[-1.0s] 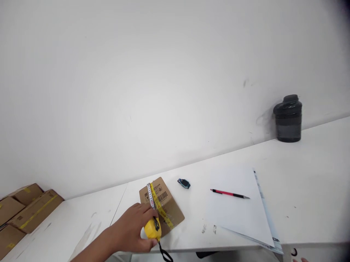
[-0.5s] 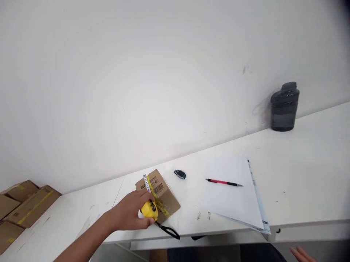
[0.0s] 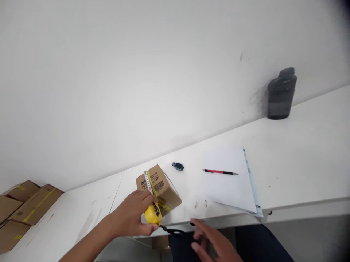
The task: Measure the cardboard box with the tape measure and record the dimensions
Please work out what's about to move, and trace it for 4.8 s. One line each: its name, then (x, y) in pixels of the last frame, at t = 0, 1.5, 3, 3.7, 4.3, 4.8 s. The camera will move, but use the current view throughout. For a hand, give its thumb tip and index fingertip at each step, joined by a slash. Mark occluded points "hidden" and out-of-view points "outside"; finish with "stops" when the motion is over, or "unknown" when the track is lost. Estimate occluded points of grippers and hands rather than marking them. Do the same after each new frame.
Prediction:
small cardboard box with yellow tape: (159, 190) (165, 196) (159, 205) (172, 187) (176, 196) (177, 197)
yellow tape measure: (153, 214) (156, 226) (174, 203) (189, 199) (187, 203) (192, 197)
left hand: (154, 227)/(157, 206) (153, 173)/(151, 179) (127, 199)/(140, 196) (152, 168)/(156, 178) (159, 187)/(149, 181) (158, 186)/(151, 181)

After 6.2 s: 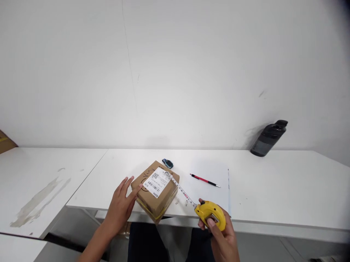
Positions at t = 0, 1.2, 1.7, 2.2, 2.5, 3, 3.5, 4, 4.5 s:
small cardboard box with yellow tape: (155, 191) (156, 193) (156, 193) (156, 192) (156, 192) (157, 195) (154, 189) (160, 182) (162, 183)
yellow tape measure: (212, 215) (212, 216) (209, 217) (209, 216) (208, 216) (208, 217) (186, 194) (172, 192) (179, 199)
left hand: (132, 195)/(141, 184) (142, 210)/(133, 190) (143, 210)/(133, 190) (143, 209)/(134, 190) (143, 210)/(134, 191) (142, 210)/(134, 191) (141, 174)/(135, 176) (145, 169)/(141, 181) (144, 167)/(141, 174)
right hand: (209, 217)/(210, 205) (214, 216)/(212, 213) (210, 215)/(208, 212) (210, 216)/(208, 212) (209, 216)/(207, 212) (209, 217)/(208, 213) (182, 195)/(181, 193) (167, 196)/(171, 178) (173, 203)/(178, 184)

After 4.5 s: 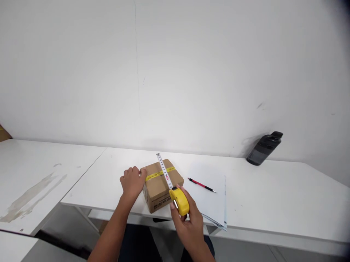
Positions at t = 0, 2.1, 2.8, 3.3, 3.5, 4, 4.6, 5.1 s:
small cardboard box with yellow tape: (161, 185) (160, 184) (143, 190) (142, 190) (144, 188) (139, 183) stops
yellow tape measure: (179, 201) (192, 166) (190, 203) (160, 164) (162, 161) (193, 180) (178, 175) (178, 175)
red and black pen: (202, 185) (202, 185) (202, 185) (202, 185) (202, 185) (202, 185) (201, 176) (218, 176)
stack of white paper sheets: (207, 198) (207, 198) (207, 198) (207, 198) (207, 198) (207, 198) (203, 193) (212, 214)
left hand: (145, 168)/(142, 175) (156, 199)/(157, 192) (139, 235)/(120, 217) (145, 213)/(123, 195) (136, 212)/(123, 193) (125, 213)/(112, 201) (196, 190)/(195, 184) (193, 184)/(192, 179)
right hand: (173, 205)/(179, 186) (194, 170)/(194, 166) (190, 218)/(187, 211) (158, 163)/(161, 163) (157, 159)/(159, 159) (188, 180)/(192, 175) (207, 180)/(205, 176) (219, 180)/(215, 180)

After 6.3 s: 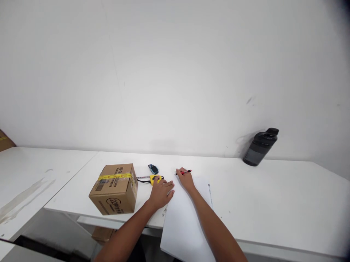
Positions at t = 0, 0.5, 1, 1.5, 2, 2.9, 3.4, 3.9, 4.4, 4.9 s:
yellow tape measure: (156, 180) (156, 180) (156, 180) (156, 180) (156, 180) (163, 197) (135, 233) (140, 177) (138, 171) (135, 172)
red and black pen: (184, 172) (184, 173) (185, 173) (185, 173) (186, 173) (171, 176) (168, 173) stops
left hand: (173, 191)/(176, 186) (174, 191)/(177, 187) (174, 191)/(176, 187) (174, 191)/(176, 187) (174, 191)/(176, 187) (169, 200)/(167, 189) outside/(94, 220) (104, 200)/(103, 192) (105, 201)/(102, 197) (103, 200)/(103, 195)
right hand: (176, 168)/(180, 176) (177, 170)/(180, 177) (177, 170)/(181, 177) (178, 170)/(181, 177) (179, 170)/(182, 177) (173, 180)/(173, 167) (137, 227)/(143, 208) (137, 180)/(139, 173) (133, 174)/(141, 163) (132, 173)/(138, 164)

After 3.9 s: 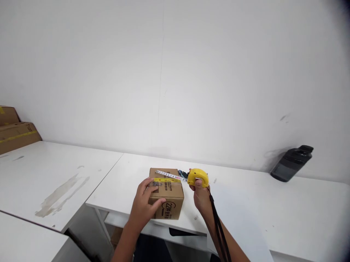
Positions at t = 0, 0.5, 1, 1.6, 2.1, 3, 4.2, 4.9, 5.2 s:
small cardboard box with yellow tape: (166, 193) (167, 193) (165, 192) (167, 191) (169, 190) (151, 198) (158, 185) stops
yellow tape measure: (197, 178) (189, 172) (185, 172) (187, 195) (198, 188) (182, 177) hidden (215, 211) (215, 211)
red and black pen: (204, 178) (204, 178) (204, 178) (204, 178) (204, 178) (204, 178) (204, 178) (204, 178) (222, 158)
left hand: (160, 197)/(157, 189) (158, 198)/(156, 194) (155, 197)/(155, 192) (173, 205)/(174, 200) (170, 209)/(169, 200) (140, 224)/(133, 215) (206, 238)/(208, 223) (212, 217)/(211, 202) (214, 220)/(212, 203)
right hand: (198, 179)/(189, 173) (186, 174)/(188, 165) (185, 173)/(185, 165) (181, 193)/(184, 183) (193, 188)/(199, 176) (180, 182)/(179, 176) unknown

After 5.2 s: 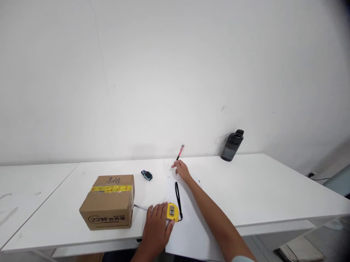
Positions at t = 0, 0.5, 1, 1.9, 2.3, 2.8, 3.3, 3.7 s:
red and black pen: (179, 155) (174, 167) (175, 180) (174, 173) stops
right hand: (174, 163)/(172, 167) (174, 173)/(172, 178) (174, 190)/(178, 192) (169, 174)/(169, 176) stops

